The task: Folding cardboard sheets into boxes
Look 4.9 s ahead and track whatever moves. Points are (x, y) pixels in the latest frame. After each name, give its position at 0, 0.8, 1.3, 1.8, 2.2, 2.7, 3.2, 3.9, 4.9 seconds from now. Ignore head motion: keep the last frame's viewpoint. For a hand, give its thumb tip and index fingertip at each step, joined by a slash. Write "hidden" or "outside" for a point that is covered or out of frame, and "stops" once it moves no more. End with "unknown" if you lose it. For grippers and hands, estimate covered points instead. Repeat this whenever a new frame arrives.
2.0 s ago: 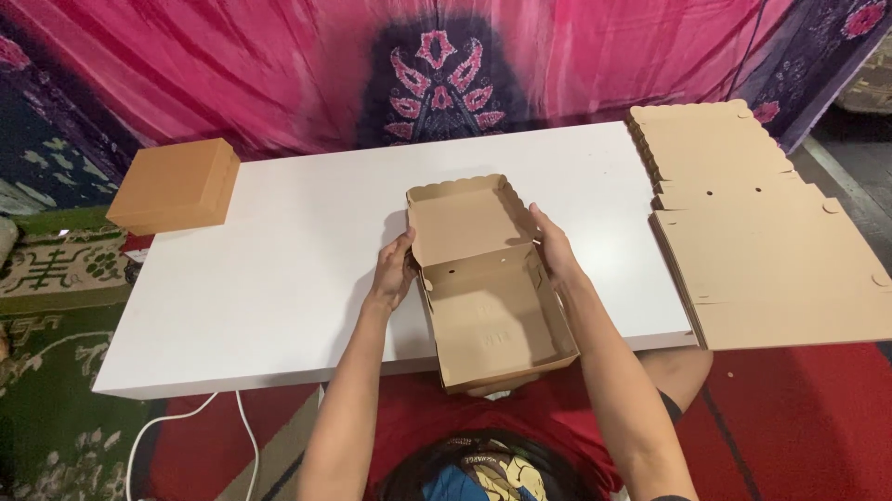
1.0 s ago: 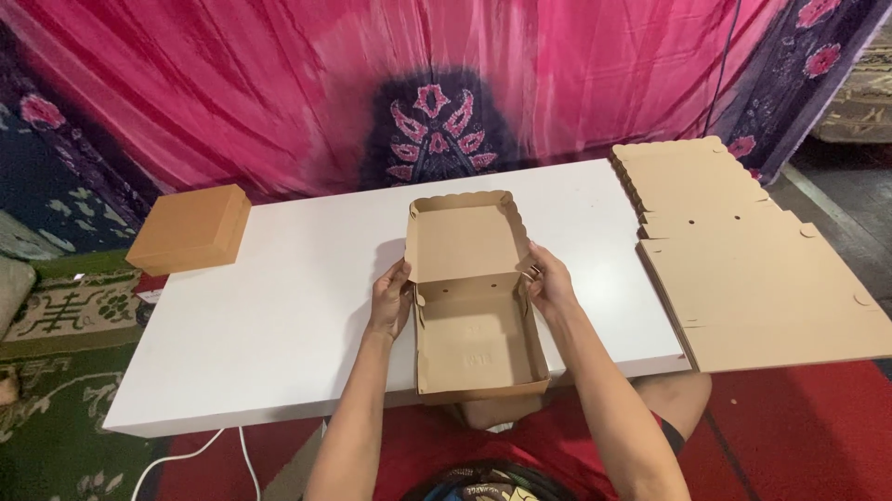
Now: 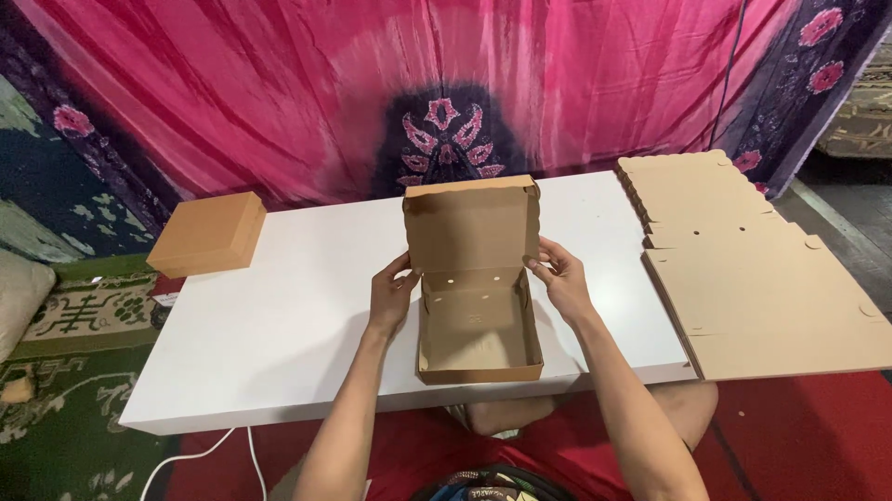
brown cardboard box with scalloped lid: (475, 292) (479, 321) (479, 325) (478, 327) (478, 325) (477, 325) (478, 324) (479, 324) (395, 316)
left hand: (420, 268)/(416, 248) (416, 298)/(421, 281) (419, 307)/(422, 288) (409, 307)/(418, 291) (480, 381)/(459, 333) (444, 386)/(454, 352) (430, 387)/(425, 347) (440, 392)/(426, 354) (360, 392)/(339, 345)
right hand: (526, 262)/(530, 234) (528, 293)/(530, 272) (528, 308)/(527, 275) (543, 293)/(539, 274) (504, 357)/(514, 318) (495, 383)/(502, 338) (492, 388)/(498, 339) (494, 390)/(498, 344) (428, 374)/(427, 332)

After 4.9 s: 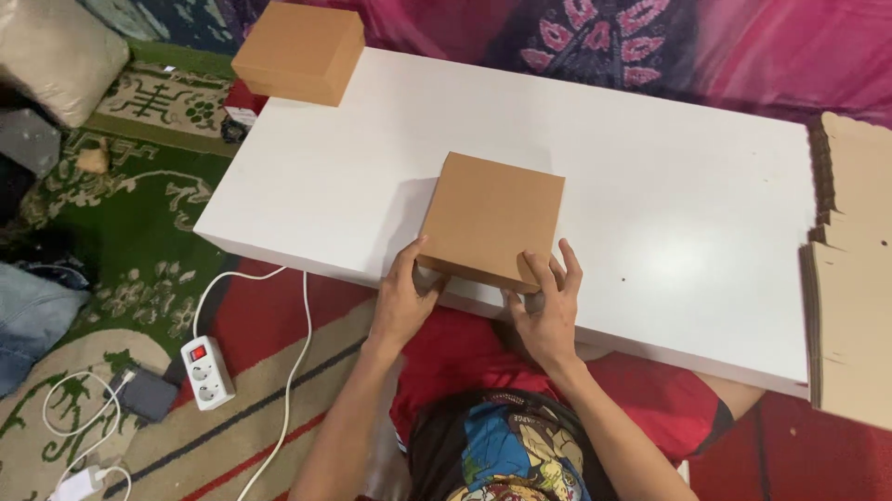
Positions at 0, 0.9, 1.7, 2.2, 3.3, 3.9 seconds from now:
brown cardboard box with scalloped lid: (492, 221) (385, 142) outside outside outside outside
left hand: (434, 288)/(428, 233) (358, 209)/(323, 170) (230, 18)/(187, 10) (227, 30)/(215, 48) (229, 50)/(233, 52) (246, 69)/(242, 61)
right hand: (508, 294)/(527, 253) (425, 215)/(424, 170) (332, 71)/(328, 22) (301, 65)/(304, 14) (325, 73)/(318, 23) (316, 72)/(330, 23)

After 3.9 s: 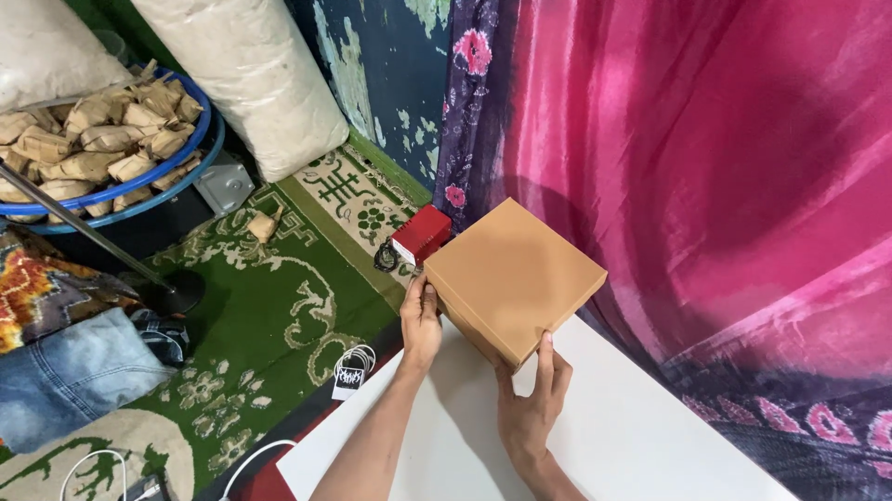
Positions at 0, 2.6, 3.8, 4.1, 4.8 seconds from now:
brown cardboard box with scalloped lid: (514, 281) outside hidden hidden hidden
left hand: (429, 287)/(430, 270) outside outside outside outside
right hand: (501, 357)/(549, 338) outside unknown

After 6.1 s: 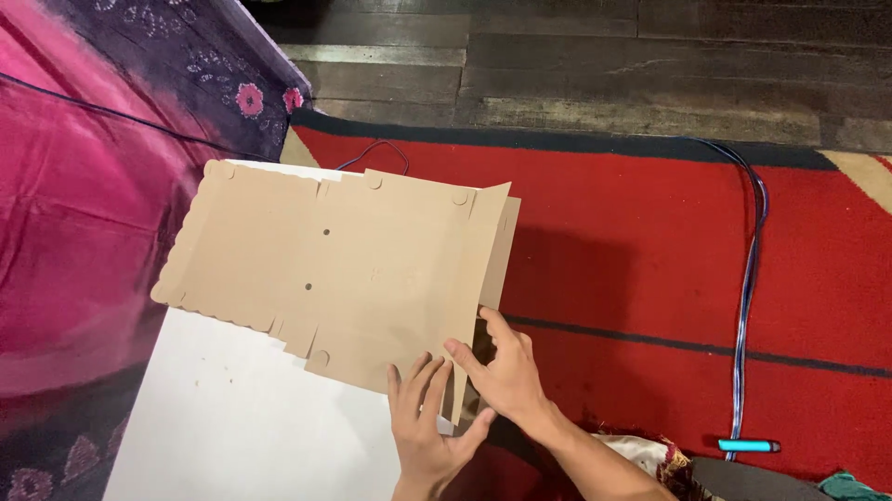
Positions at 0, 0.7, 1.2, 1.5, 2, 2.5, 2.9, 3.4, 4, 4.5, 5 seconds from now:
flat die-cut cardboard sheet: (346, 270) (339, 274) (341, 275) (339, 275) (339, 279) (337, 279) (334, 277) (335, 281) (331, 290) (337, 281) (336, 289)
left hand: (488, 403)/(447, 367) (433, 381)/(420, 365) (402, 397)/(419, 371) (404, 402)/(411, 375) (388, 387)/(387, 366) (371, 386)/(315, 387) (333, 389)/(341, 356) (348, 380)/(356, 362) (344, 388)/(334, 396) (353, 393)/(331, 388) (350, 394)/(337, 380)
right hand: (450, 344)/(471, 312) (440, 354)/(460, 311) (452, 333)/(450, 303) (446, 333)/(440, 317) (439, 341)/(432, 326) (446, 332)/(443, 311) (452, 327)/(447, 314) (453, 333)/(452, 316) (486, 263)/(501, 233) (487, 237)/(513, 189) (484, 255)/(516, 197)

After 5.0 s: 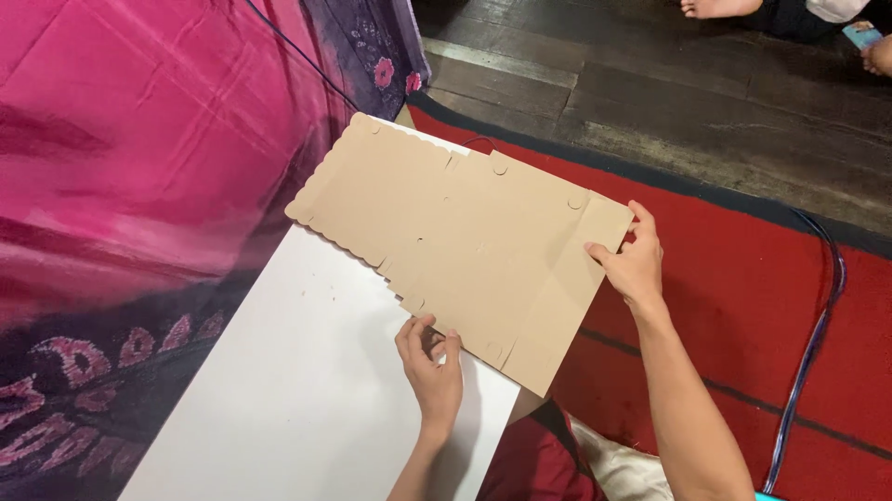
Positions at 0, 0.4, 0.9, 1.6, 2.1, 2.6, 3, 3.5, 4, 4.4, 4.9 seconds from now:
flat die-cut cardboard sheet: (457, 239) (437, 257) (436, 253) (437, 258) (428, 277) (390, 317) (337, 362) (268, 426) (241, 443) (216, 447) (174, 466)
left hand: (448, 331)/(437, 318) (433, 348)/(398, 321) (518, 332)/(484, 289) (516, 338)/(484, 293) (495, 373)/(464, 321) (442, 434)/(417, 372) (384, 460)/(363, 421) outside/(275, 487) outside outside outside
right hand: (590, 245)/(632, 202) (590, 283)/(609, 261) (512, 266)/(529, 234) (510, 271)/(527, 238) (498, 305)/(522, 273) (465, 372)/(490, 334) (414, 422)/(436, 381) outside outside outside outside

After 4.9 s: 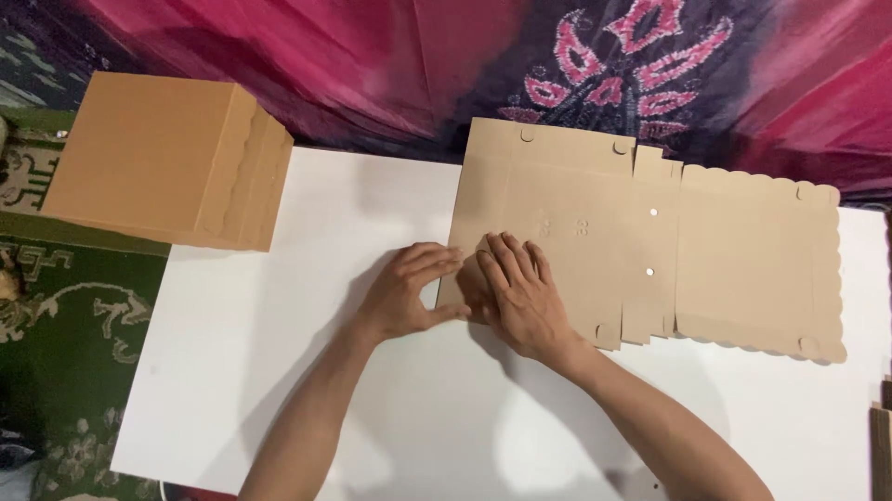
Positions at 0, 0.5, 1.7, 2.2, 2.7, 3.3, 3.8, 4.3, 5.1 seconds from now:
flat die-cut cardboard sheet: (636, 242) (621, 225) (623, 223) (626, 225) (622, 225) (625, 225) (625, 224) (626, 226) (667, 289)
left hand: (468, 312)/(465, 269) (468, 323)/(462, 270) (472, 324)/(462, 283) (472, 336)/(464, 287) (472, 330)/(465, 283) (466, 311)/(463, 278) (458, 297)/(459, 278) (459, 289)/(460, 272) (464, 355)/(473, 334)
right hand: (483, 313)/(481, 263) (467, 329)/(476, 261) (468, 325)/(477, 286) (472, 329)/(480, 290) (471, 328)/(478, 288) (479, 315)/(482, 277) (483, 298)/(483, 267) (481, 292)/(481, 276) (507, 357)/(505, 344)

